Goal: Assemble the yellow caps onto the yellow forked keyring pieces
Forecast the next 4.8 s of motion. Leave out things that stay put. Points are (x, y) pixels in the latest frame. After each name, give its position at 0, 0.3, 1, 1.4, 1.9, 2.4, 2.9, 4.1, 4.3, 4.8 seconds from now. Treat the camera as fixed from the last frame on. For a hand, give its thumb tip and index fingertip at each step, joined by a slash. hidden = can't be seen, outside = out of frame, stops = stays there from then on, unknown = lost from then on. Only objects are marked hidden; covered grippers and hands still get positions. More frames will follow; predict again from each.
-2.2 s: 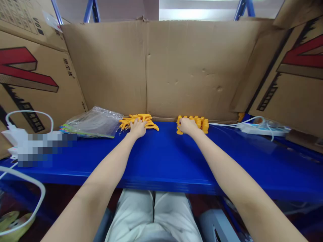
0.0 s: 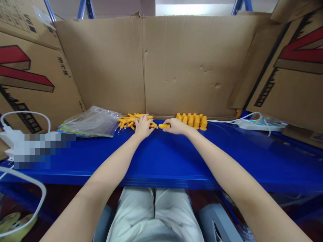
right hand: (164, 130)/(162, 127) (164, 129)/(162, 126) (165, 130)/(162, 128) (168, 133)/(166, 125) (166, 128)/(167, 128) (166, 129)/(168, 126) (166, 117)/(168, 131) (165, 123)/(165, 129) (164, 123)/(166, 129) (165, 119)/(166, 129)

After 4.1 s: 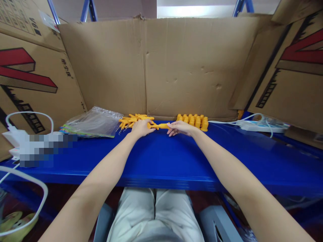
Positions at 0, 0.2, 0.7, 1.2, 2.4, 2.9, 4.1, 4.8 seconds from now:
yellow cap: (164, 126) (164, 126) (165, 125) (165, 126) (179, 115) hidden (177, 124) hidden
yellow forked keyring piece: (153, 126) (154, 126) (154, 126) (154, 126) (171, 112) (171, 119) stops
yellow cap: hidden hidden hidden hidden (180, 125) hidden (184, 127) (168, 127)
left hand: (155, 129)/(151, 123) (155, 129)/(151, 123) (155, 129)/(152, 123) (155, 129)/(151, 123) (153, 127)/(154, 123) (152, 132)/(154, 127) (144, 114)/(144, 114) (139, 108)/(142, 109)
right hand: (166, 124)/(166, 130) (165, 124)/(167, 130) (166, 120)/(167, 129) (166, 121)/(165, 128) (175, 118)/(176, 112) (174, 124)/(170, 124) (184, 125)/(182, 122) (165, 132)/(166, 127)

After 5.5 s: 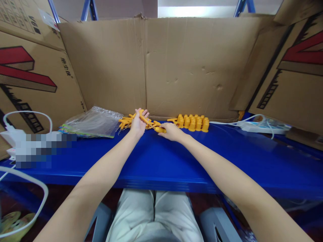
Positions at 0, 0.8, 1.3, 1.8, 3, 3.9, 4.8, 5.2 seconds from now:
yellow cap: (160, 130) (165, 125) stops
yellow forked keyring piece: (144, 119) (147, 117) (154, 127) stops
left hand: (136, 109)/(141, 106) (153, 117)/(152, 116) (153, 131)/(157, 123) (150, 133)/(154, 128) (155, 132)/(154, 127) stops
right hand: (159, 134)/(158, 130) (165, 129)/(164, 125) (167, 131)/(164, 128) (169, 132)/(166, 126) (168, 120)/(170, 131) (167, 126)/(168, 125) (167, 125)/(166, 125) (169, 119)/(168, 127)

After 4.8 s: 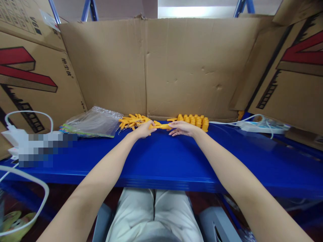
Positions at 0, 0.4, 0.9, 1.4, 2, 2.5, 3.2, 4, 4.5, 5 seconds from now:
yellow cap: (166, 126) (166, 127) (166, 126) (165, 125) (178, 116) (175, 119) (172, 124) (172, 124) hidden hidden
yellow forked keyring piece: (153, 127) (154, 127) (154, 127) (153, 126) (170, 114) (168, 118) stops
yellow cap: hidden hidden hidden hidden hidden hidden (185, 127) (170, 128) (166, 128) (166, 128)
yellow forked keyring piece: hidden hidden hidden hidden hidden hidden (154, 118) (148, 114) stops
left hand: (155, 129)/(154, 127) (155, 129)/(154, 127) (155, 129)/(154, 127) (155, 128)/(156, 125) (154, 126)/(155, 125) (155, 132)/(158, 129) (151, 125)/(154, 124) (152, 117)/(149, 118) (151, 114)/(151, 116) (150, 115)/(151, 117)
right hand: (167, 125)/(166, 125) (169, 119)/(168, 126) (167, 123)/(166, 126) (167, 121)/(167, 123) (174, 119)/(174, 114) (169, 127)/(167, 123) (183, 123)/(180, 120) (170, 128)/(169, 124) (169, 131)/(166, 129) (167, 131)/(165, 127)

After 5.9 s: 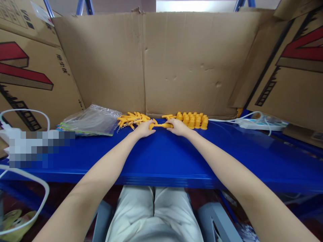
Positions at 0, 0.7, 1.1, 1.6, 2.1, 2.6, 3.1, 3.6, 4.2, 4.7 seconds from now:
yellow cap: (167, 125) (164, 126) (165, 126) (164, 125) (164, 125) (164, 125) (164, 125) (164, 124) (171, 111) (165, 119)
yellow forked keyring piece: (153, 126) (151, 125) (151, 126) (153, 125) (152, 124) (153, 125) (153, 125) (152, 124) (160, 112) (163, 114)
left hand: (155, 131)/(156, 122) (151, 129)/(152, 126) (151, 129)/(152, 126) (154, 129)/(152, 125) (153, 129)/(151, 125) (154, 129)/(151, 125) (155, 129)/(152, 124) (154, 128)/(151, 122) (152, 125)/(154, 116) (146, 127)/(150, 121)
right hand: (168, 129)/(164, 123) (166, 122)/(169, 124) (167, 126)/(169, 126) (167, 119)/(170, 127) (165, 127)/(167, 125) (165, 123)/(169, 129) (166, 121)/(169, 128) (166, 120)/(169, 126) (170, 112)/(175, 109) (166, 121)/(161, 118)

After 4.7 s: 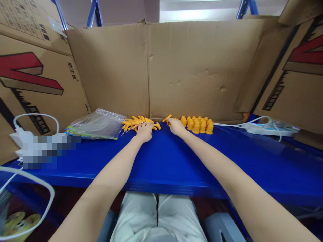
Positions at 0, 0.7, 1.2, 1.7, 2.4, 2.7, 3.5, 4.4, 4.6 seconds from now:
yellow cap: hidden hidden (195, 129) (194, 129) (179, 131) (174, 129) (168, 130) stops
yellow forked keyring piece: hidden hidden (137, 120) (143, 115) (144, 115) (146, 116) (149, 118) (156, 128) (156, 128)
left hand: (151, 131)/(154, 125) (146, 126)/(148, 122) (144, 123)/(147, 121) (143, 115)/(143, 112) (140, 115)/(138, 114) (143, 117)/(141, 115) (146, 120)/(146, 116) (155, 134)/(156, 128) (155, 133)/(156, 127)
right hand: (170, 125)/(165, 122) (168, 130)/(168, 123) (190, 120)/(187, 118) (193, 125)/(188, 124) (179, 127)/(178, 125) (173, 133)/(173, 130) (167, 133)/(165, 128) (172, 132)/(174, 127) (171, 124)/(175, 130)

